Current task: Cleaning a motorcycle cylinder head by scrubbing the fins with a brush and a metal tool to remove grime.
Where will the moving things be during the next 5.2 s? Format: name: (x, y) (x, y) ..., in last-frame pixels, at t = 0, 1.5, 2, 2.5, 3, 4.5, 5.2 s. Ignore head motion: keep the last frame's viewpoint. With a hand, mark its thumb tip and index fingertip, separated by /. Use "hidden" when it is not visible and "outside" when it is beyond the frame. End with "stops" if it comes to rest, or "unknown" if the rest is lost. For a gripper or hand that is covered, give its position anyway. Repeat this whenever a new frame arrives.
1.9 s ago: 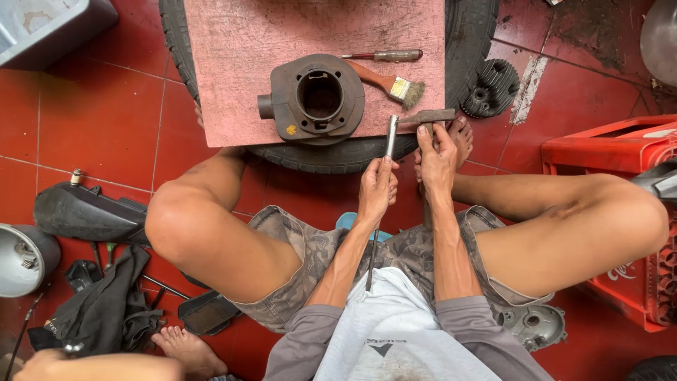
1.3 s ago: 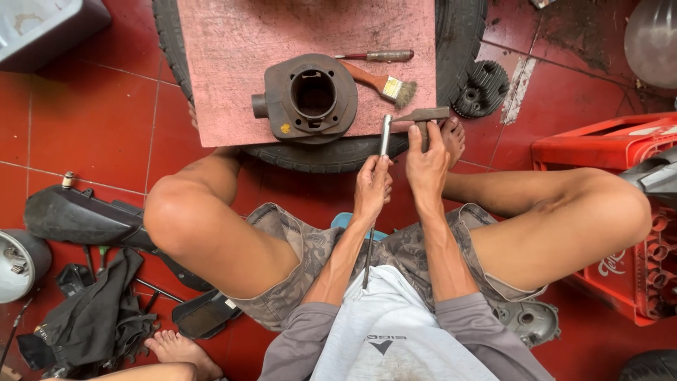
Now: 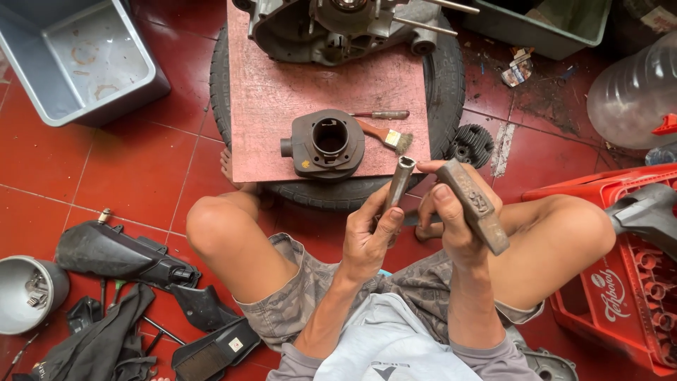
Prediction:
hammer with wooden handle: (465, 206) (470, 190) (465, 195) (464, 197) (471, 182) (454, 170) (444, 158)
left hand: (396, 209)/(402, 182) (385, 209)/(411, 193) (382, 207)/(416, 209) (382, 207)/(412, 206) (381, 199)/(387, 167) (394, 206)/(393, 175) (390, 202)/(390, 172)
right hand: (440, 183)/(423, 165) (412, 173)/(425, 148) (399, 183)/(419, 153) (397, 183)/(419, 154) (435, 174)/(500, 113) (416, 176)/(431, 162) (407, 166)/(414, 150)

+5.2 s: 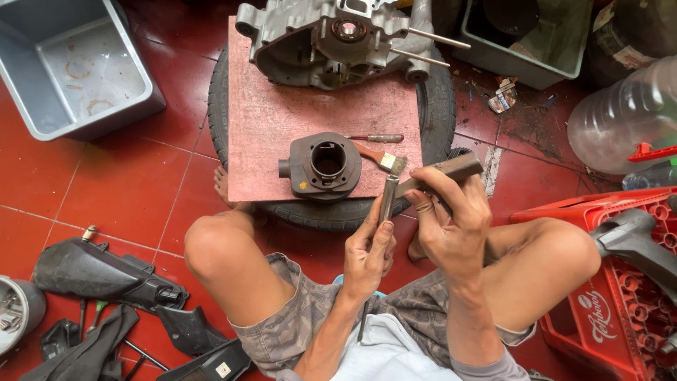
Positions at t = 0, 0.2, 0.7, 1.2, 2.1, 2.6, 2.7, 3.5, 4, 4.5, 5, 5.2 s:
long metal socket tool with thin shaft: (380, 235) (382, 234) (387, 243) (390, 245) (391, 243) (392, 245) (393, 244) (391, 241) (390, 239) (391, 241) (407, 246) (415, 254)
hammer with wooden handle: (440, 184) (444, 192) (453, 189) (463, 197) (461, 214) (462, 197) (459, 197) (461, 207) (460, 227) (455, 201) (490, 203) (497, 205)
left hand: (386, 224)/(386, 195) (388, 226)/(387, 196) (385, 229)/(396, 198) (393, 235)/(398, 201) (398, 232)/(399, 200) (391, 231)/(396, 199) (392, 232)/(397, 200) (400, 232)/(395, 198) (392, 225)/(387, 192) (390, 229)/(393, 198) (421, 258)/(418, 222) (432, 269)/(426, 238)
right hand: (405, 191)/(412, 175) (412, 195)/(419, 184) (439, 202)/(450, 174) (424, 209)/(443, 187) (423, 202)/(440, 200) (435, 200)/(449, 187) (427, 201)/(442, 188) (424, 205)/(440, 197) (426, 225)/(448, 228) (415, 201)/(433, 191) (522, 203)/(515, 168) (528, 208)/(519, 168)

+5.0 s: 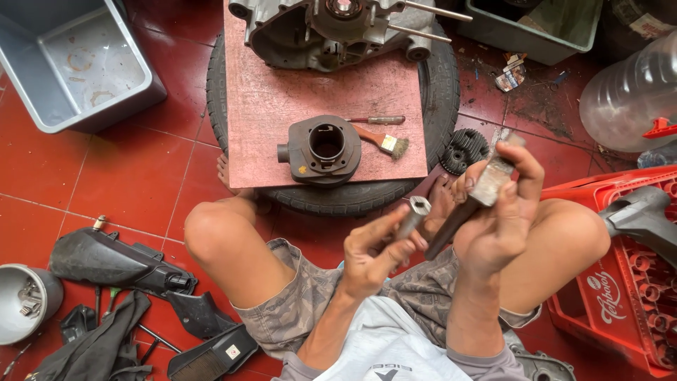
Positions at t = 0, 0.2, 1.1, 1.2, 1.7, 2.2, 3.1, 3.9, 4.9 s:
long metal socket tool with thin shaft: (402, 232) (409, 239) (400, 215) (400, 212) (393, 206) (390, 204) (386, 224) (382, 225) (387, 228)
hammer with wooden handle: (484, 185) (491, 187) (471, 182) (470, 181) (463, 184) (462, 186) (455, 175) (444, 175) (446, 202)
left hand: (416, 243)/(412, 206) (427, 254)/(419, 222) (405, 221)/(402, 196) (406, 221)/(398, 193) (407, 211)/(393, 183) (404, 207)/(388, 181) (376, 204)/(379, 170) (377, 207)/(378, 171) (385, 216)/(385, 181)
right hand: (517, 183)/(510, 147) (522, 188)/(514, 147) (462, 195)/(476, 165) (457, 192)/(471, 165) (421, 189)/(446, 176) (421, 188)/(443, 177) (420, 182)/(442, 167) (402, 187)/(423, 170) (419, 196)/(444, 192)

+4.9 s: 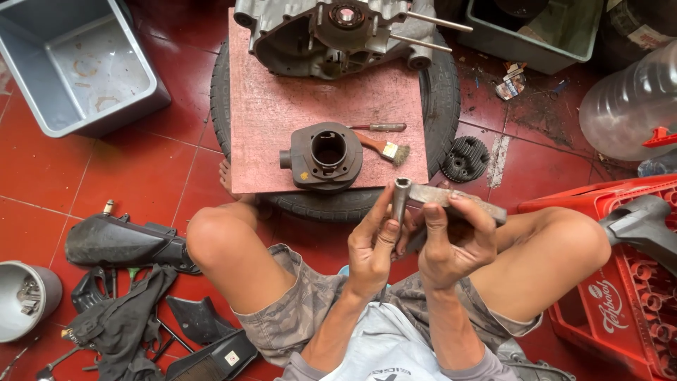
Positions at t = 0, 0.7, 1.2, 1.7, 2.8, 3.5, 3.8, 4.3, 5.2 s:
hammer with wooden handle: (453, 207) (455, 205) (458, 210) (458, 207) (456, 210) (460, 216) (451, 218) (452, 198) (431, 167)
left hand: (391, 220)/(391, 186) (392, 221)/(394, 188) (399, 225)/(398, 192) (396, 221)/(397, 189) (393, 218)/(394, 183) (398, 221)/(401, 186) (392, 217)/(393, 183) (370, 203)/(378, 174) (380, 215)/(400, 201)
right hand: (426, 202)/(451, 197) (432, 194)/(443, 194) (430, 198)/(445, 203) (436, 194)/(447, 199) (423, 196)/(438, 201) (424, 198)/(437, 209) (415, 199)/(424, 209) (423, 189)/(436, 191) (408, 180)/(388, 178)

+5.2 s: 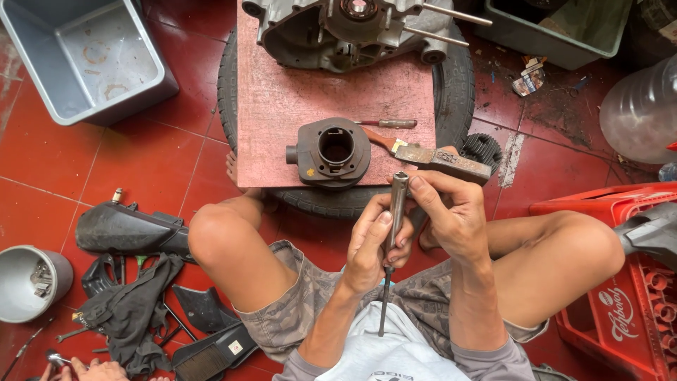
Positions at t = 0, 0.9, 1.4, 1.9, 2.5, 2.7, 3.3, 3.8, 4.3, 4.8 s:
long metal socket tool with thin shaft: (391, 238) (345, 140) (321, 133) (291, 102) (301, 100) (301, 102) (303, 108) (302, 109) (300, 106) (297, 108)
hammer with wooden handle: (441, 166) (422, 94) (430, 120) (411, 98) (412, 86) (412, 82) (411, 82) (409, 84) (406, 82) (403, 95)
left hand: (386, 214)/(407, 200) (353, 112)/(362, 83) (377, 118)/(396, 95) (348, 88)/(360, 73) (343, 103)/(348, 96) (346, 106)/(346, 99) (341, 93)/(339, 100) (345, 106)/(346, 100) (347, 110)/(339, 100) (326, 85)/(330, 75)
right hand: (416, 179)/(396, 177) (425, 121)/(412, 31) (398, 120)/(383, 93) (392, 107)/(381, 94) (401, 106)/(384, 76) (398, 97)/(386, 78) (397, 100)/(386, 85) (397, 101)/(389, 86) (405, 93)/(395, 79) (392, 153)/(397, 136)

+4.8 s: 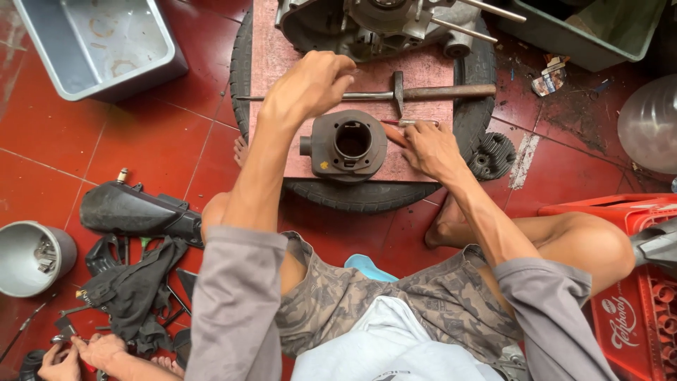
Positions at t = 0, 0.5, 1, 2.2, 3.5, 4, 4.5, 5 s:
paintbrush with orange handle: (406, 142) (421, 143) (396, 129) (402, 181) (418, 181) (415, 166) (383, 94) (395, 126)
left hand: (345, 79)/(349, 67) (341, 153)/(344, 127) (350, 177)/(349, 158) (335, 182)/(351, 168) (334, 180)/(350, 165) (346, 181)/(359, 157) (353, 173)/(357, 166) (355, 178)/(354, 164)
right hand: (403, 151)/(409, 133) (399, 140)/(394, 122) (377, 127)/(378, 110) (391, 168)/(392, 162) (402, 166)/(406, 161) (397, 165)/(395, 169) (365, 104)/(366, 93) (384, 137)/(385, 136)

